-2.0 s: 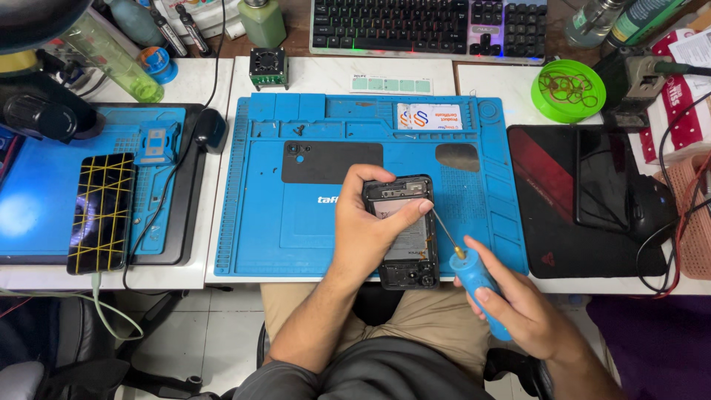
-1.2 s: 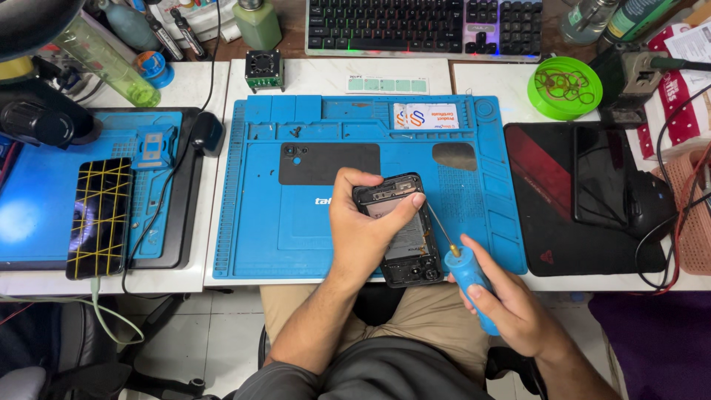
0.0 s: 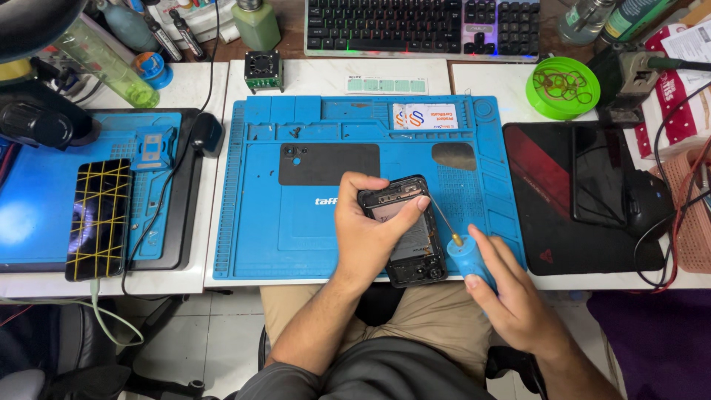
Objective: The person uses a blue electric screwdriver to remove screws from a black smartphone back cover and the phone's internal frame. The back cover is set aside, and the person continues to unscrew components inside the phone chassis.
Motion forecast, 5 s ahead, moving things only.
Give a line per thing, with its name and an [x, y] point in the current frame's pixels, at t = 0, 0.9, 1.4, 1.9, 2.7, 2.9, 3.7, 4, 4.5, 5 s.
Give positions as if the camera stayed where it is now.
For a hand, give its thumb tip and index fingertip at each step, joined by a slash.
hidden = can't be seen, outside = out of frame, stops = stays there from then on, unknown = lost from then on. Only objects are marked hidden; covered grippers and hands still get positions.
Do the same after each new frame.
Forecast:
opened black smartphone: [405, 231] [392, 247] [391, 244] [398, 249] [395, 247] [392, 246] [402, 251] [398, 249] stops
blue electric screwdriver: [470, 267] [526, 255] [528, 251] [520, 241] [522, 242] [524, 245] [509, 237] [504, 233] stops
left hand: [421, 202]/[383, 187] [438, 228]/[413, 210] [437, 220]/[413, 207] [445, 224]/[419, 210] [441, 220]/[420, 207] [438, 219]/[417, 204] [444, 216]/[426, 205] [438, 215]/[422, 205] [429, 202]/[422, 190] [431, 206]/[422, 198]
right hand: [471, 279]/[469, 232] [525, 279]/[502, 222] [527, 274]/[506, 217] [515, 267]/[495, 208] [519, 268]/[501, 208] [523, 269]/[502, 212] [508, 259]/[488, 202] [506, 256]/[485, 201] [507, 255]/[486, 201] [500, 252]/[484, 198]

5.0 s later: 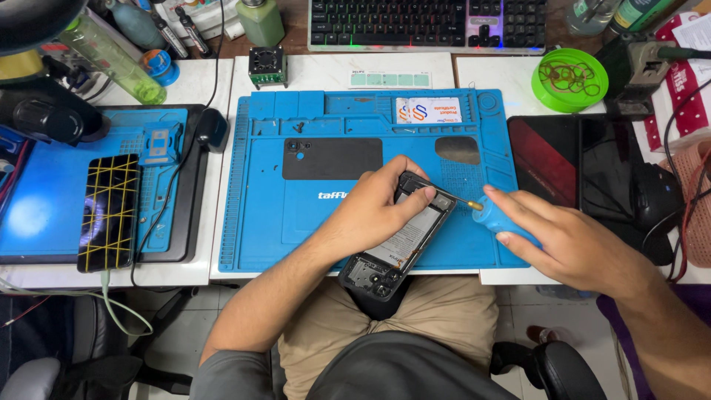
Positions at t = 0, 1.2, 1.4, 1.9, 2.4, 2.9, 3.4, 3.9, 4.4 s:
opened black smartphone: [400, 236] [388, 231] [402, 216] [408, 194] [410, 220] [405, 214] stops
blue electric screwdriver: [502, 220] [507, 216] [500, 207] [496, 227] [479, 281] [451, 232] [440, 197] [464, 167] [466, 169]
left hand: [431, 196]/[422, 188] [427, 193]/[422, 190] [415, 171]/[411, 165] [375, 190]/[361, 157] [364, 231]/[363, 206] [359, 225]/[356, 218] [285, 183]/[285, 178] [248, 171]/[244, 166] [270, 168]/[262, 165]
right hand: [501, 241]/[485, 188] [507, 237]/[491, 188] [497, 220]/[493, 169] [492, 228]/[486, 184] [479, 293]/[460, 256] [460, 247]/[431, 214] [448, 207]/[423, 178] [462, 175]/[448, 147] [465, 178]/[452, 148]

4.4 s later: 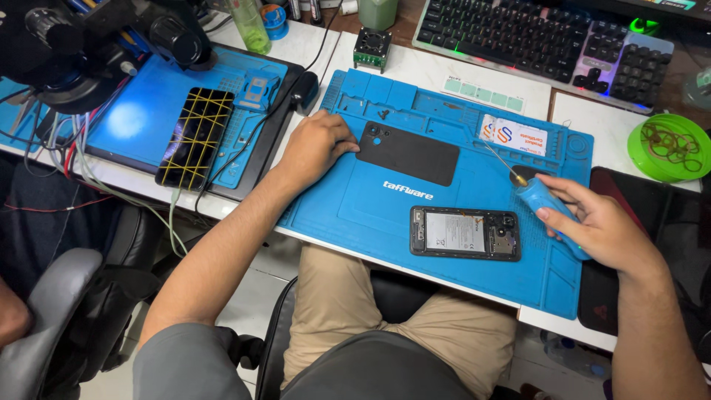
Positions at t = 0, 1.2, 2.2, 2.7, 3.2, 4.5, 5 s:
blue electric screwdriver: [547, 209] [550, 209] [558, 208] [560, 207] [553, 204] [553, 194] [554, 194]
left hand: [355, 149]/[348, 144] [376, 106]/[380, 105] [429, 123]/[433, 121] [423, 110]/[431, 108] [238, 201]/[231, 195] [289, 173]/[281, 173] [279, 192]/[270, 192]
right hand: [543, 218]/[537, 184] [546, 218]/[543, 182] [551, 217]/[552, 180] [551, 213]/[552, 176] [543, 213]/[544, 177] [549, 207]/[547, 172] [549, 206]/[551, 172]

